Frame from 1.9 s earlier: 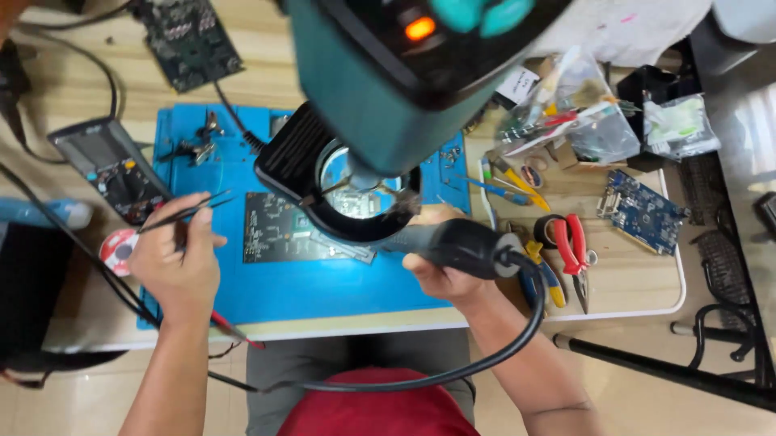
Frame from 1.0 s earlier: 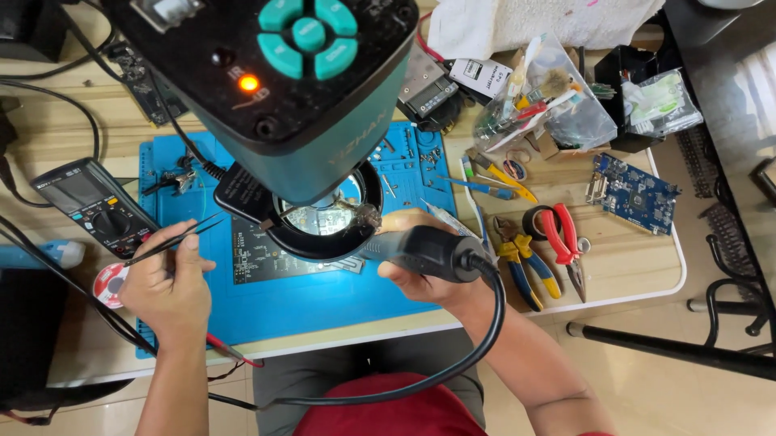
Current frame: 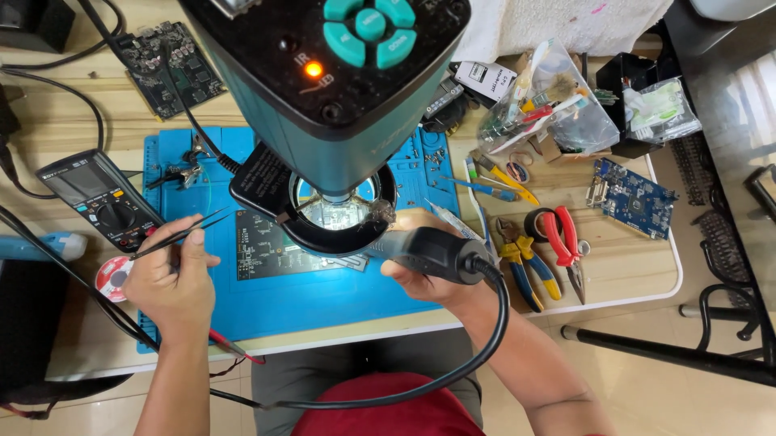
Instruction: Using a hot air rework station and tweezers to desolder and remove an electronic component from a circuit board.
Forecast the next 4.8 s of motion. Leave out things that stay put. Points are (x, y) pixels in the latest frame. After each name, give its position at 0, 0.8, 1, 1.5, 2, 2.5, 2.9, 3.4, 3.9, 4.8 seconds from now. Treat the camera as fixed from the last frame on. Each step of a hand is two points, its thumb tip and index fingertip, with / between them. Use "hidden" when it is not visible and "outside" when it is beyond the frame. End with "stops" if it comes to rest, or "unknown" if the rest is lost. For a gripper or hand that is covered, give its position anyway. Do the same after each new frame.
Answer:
black and grey hot air gun: (424, 249) (421, 261) (422, 261) (424, 259) (427, 259) (435, 256) (435, 254) (442, 252) (445, 255) (430, 259)
right hand: (391, 269)/(395, 242) (389, 280)/(399, 234) (392, 280)/(401, 236) (392, 279)/(402, 235) (395, 276)/(388, 236) (386, 283)/(384, 245) (390, 281)/(401, 250) (401, 273)/(417, 243) (396, 281)/(412, 236) (389, 279)/(387, 244)

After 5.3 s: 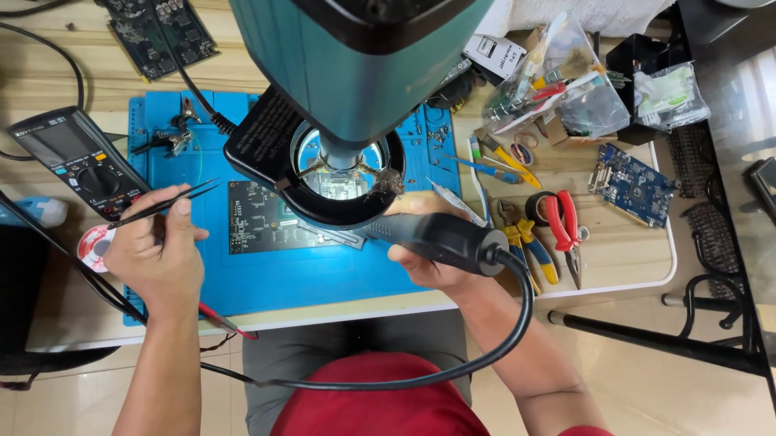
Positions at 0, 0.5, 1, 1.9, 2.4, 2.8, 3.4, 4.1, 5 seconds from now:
black and grey hot air gun: (433, 236) (430, 235) (432, 234) (434, 235) (436, 235) (450, 226) (449, 221) (451, 216) (436, 223)
right hand: (392, 255)/(388, 223) (393, 252)/(386, 221) (397, 253)/(386, 215) (398, 255)/(387, 216) (398, 252)/(389, 217) (405, 246)/(398, 214) (407, 239)/(431, 204) (393, 233)/(411, 203) (400, 244)/(388, 210)

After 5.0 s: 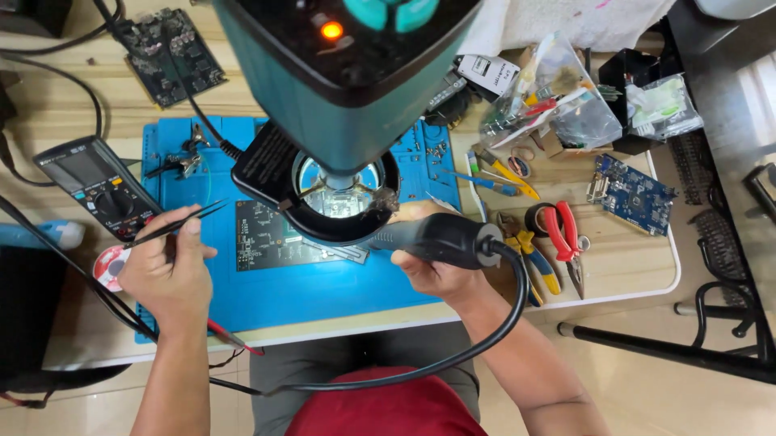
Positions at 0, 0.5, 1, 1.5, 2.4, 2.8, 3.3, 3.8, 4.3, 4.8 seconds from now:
black and grey hot air gun: (433, 237) (432, 237) (432, 237) (432, 235) (435, 236) (438, 234) (432, 239) (439, 234) (449, 234) (452, 232)
right hand: (398, 259)/(387, 226) (401, 262)/(387, 223) (403, 261)/(388, 222) (403, 260)/(388, 221) (405, 258)/(390, 219) (408, 256)/(392, 216) (404, 261)/(389, 222) (406, 257)/(390, 222) (397, 256)/(406, 224) (400, 248)/(420, 219)

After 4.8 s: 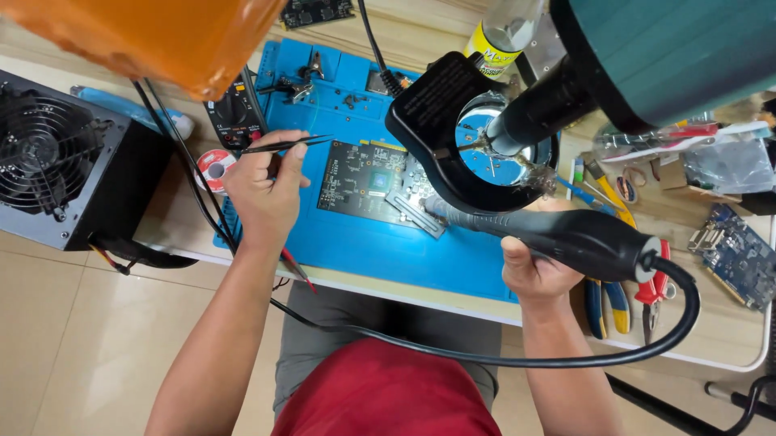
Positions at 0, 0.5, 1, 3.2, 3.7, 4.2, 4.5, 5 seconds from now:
black and grey hot air gun: (563, 235) (572, 239) (563, 245) (583, 284) (591, 274) (582, 245) (583, 240) (579, 232)
black tweezers: (285, 144) (286, 146) (284, 138) (303, 174) (303, 174) (303, 174) (303, 174) (308, 166)
right hand: (499, 235)/(528, 211) (500, 239)/(537, 205) (499, 248)/(524, 213) (527, 280)/(581, 243) (525, 264)/(547, 217) (510, 245)/(544, 206) (508, 236)/(534, 210) (503, 228)/(526, 206)

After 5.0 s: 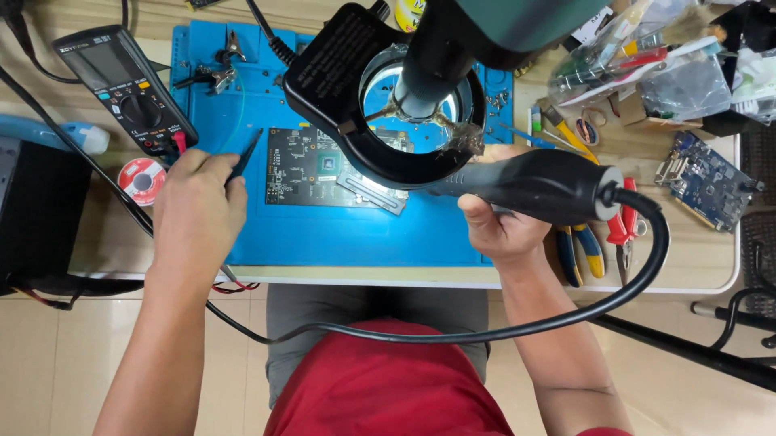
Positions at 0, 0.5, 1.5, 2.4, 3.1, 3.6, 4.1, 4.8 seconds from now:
black and grey hot air gun: (529, 185) (530, 188) (511, 194) (514, 183) (540, 171) (530, 170) (515, 169) (524, 159)
black tweezers: (244, 160) (263, 192) (258, 205) (236, 227) (239, 233) stops
left hand: (233, 178)/(233, 157) (269, 202)/(262, 186) (271, 208)/(266, 202) (250, 225)/(243, 219) (252, 227)/(243, 223) (254, 230)/(248, 223) stops
right hand: (451, 193)/(473, 166) (453, 198)/(472, 172) (450, 210)/(449, 176) (477, 200)/(460, 161) (482, 189)/(476, 162) (470, 194)/(488, 164) (460, 191)/(479, 163) (463, 183)/(482, 154)

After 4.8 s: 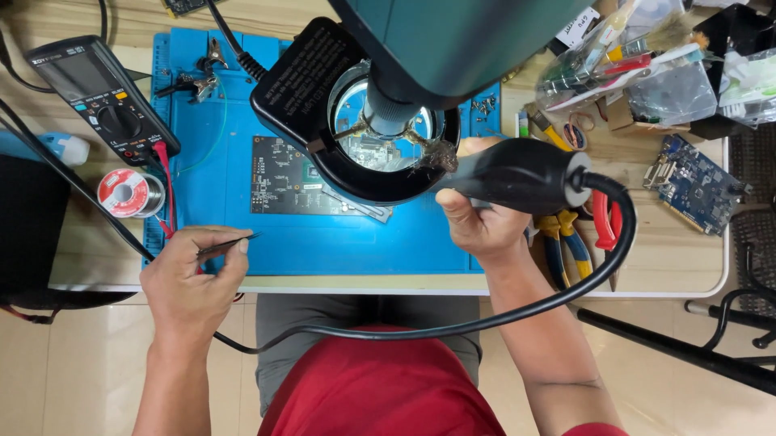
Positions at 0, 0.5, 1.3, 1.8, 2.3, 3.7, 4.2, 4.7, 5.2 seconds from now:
black and grey hot air gun: (506, 174) (504, 167) (505, 174) (495, 180) (500, 180) (498, 176) (489, 175) (484, 174) (495, 176)
right hand: (444, 198)/(465, 168) (445, 197)/(465, 166) (444, 199)/(460, 176) (447, 204)/(455, 168) (457, 200)/(441, 173) stops

